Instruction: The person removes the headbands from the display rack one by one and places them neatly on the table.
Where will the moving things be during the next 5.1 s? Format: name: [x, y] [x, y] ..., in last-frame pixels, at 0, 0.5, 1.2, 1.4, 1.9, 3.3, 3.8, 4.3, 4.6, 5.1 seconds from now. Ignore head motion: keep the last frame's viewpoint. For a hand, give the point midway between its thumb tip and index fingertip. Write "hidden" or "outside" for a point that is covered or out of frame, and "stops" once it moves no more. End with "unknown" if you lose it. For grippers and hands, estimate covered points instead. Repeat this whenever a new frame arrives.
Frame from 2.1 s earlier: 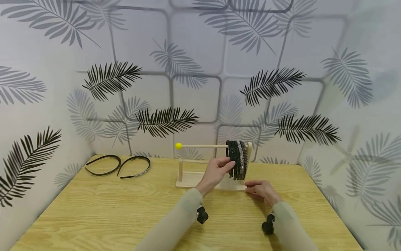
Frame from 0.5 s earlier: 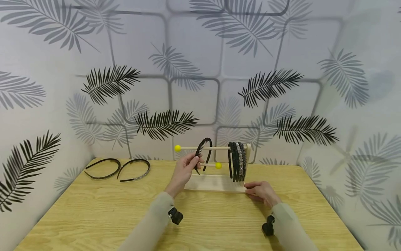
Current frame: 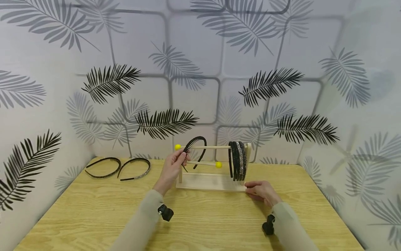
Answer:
black toothed headband: [194, 153] [186, 151] [173, 151] [171, 156] [170, 162] [164, 169] stops
left hand: [191, 150] [180, 146] [176, 148] [177, 151] [178, 160] [177, 172] [177, 166] [181, 163] [187, 162] [200, 165]

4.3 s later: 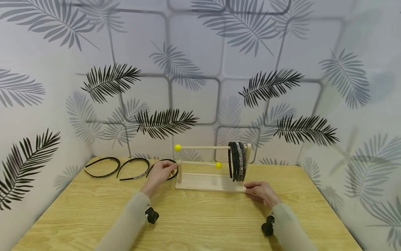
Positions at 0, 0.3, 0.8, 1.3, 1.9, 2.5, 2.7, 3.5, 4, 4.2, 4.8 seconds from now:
black toothed headband: [232, 161] [232, 161] [232, 161] [232, 161] [232, 161] [232, 161] [232, 161] [227, 159] [226, 159] [226, 159] [222, 161]
left hand: [180, 163] [187, 162] [200, 165] [214, 166] [223, 165] [232, 162] [234, 162] [233, 163] [227, 159] stops

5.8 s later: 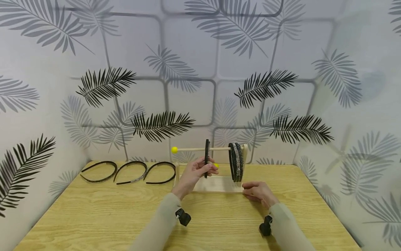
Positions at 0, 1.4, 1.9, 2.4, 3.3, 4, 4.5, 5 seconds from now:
black toothed headband: [207, 158] [177, 156] [170, 156] [160, 159] [135, 177] [120, 191] [107, 195] [97, 196]
left hand: [213, 160] [183, 155] [179, 156] [170, 160] [151, 171] [136, 180] [125, 188] [116, 189]

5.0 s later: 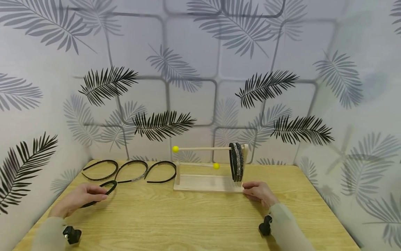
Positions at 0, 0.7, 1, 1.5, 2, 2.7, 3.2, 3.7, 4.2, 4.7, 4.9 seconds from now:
black toothed headband: [98, 194] [88, 197] [87, 197] stops
left hand: [117, 188] [109, 195] [109, 195] [108, 196] [109, 189] [121, 178] [133, 178] [146, 175] [154, 175] [162, 176] [166, 177]

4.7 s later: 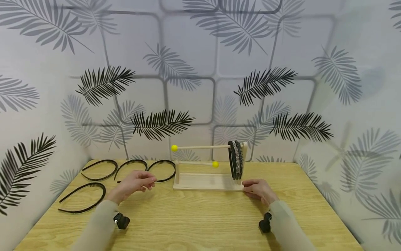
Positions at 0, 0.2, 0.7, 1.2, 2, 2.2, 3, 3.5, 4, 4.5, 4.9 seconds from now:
left hand: [161, 175] [165, 176] [172, 170] [176, 164] [195, 164] [197, 164] [212, 166] [219, 164] [225, 162] [232, 160] [233, 154]

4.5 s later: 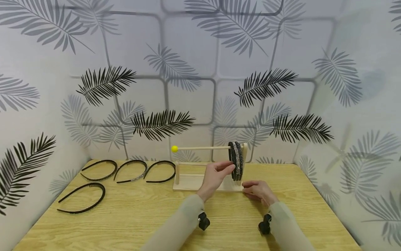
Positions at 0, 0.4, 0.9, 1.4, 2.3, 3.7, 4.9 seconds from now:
dark green toothed headband: [232, 161] [232, 161] [231, 160] [225, 155] [218, 157] [200, 156] [177, 153]
left hand: [232, 161] [233, 155] [232, 152] [227, 152] [217, 156] [203, 155] [178, 149]

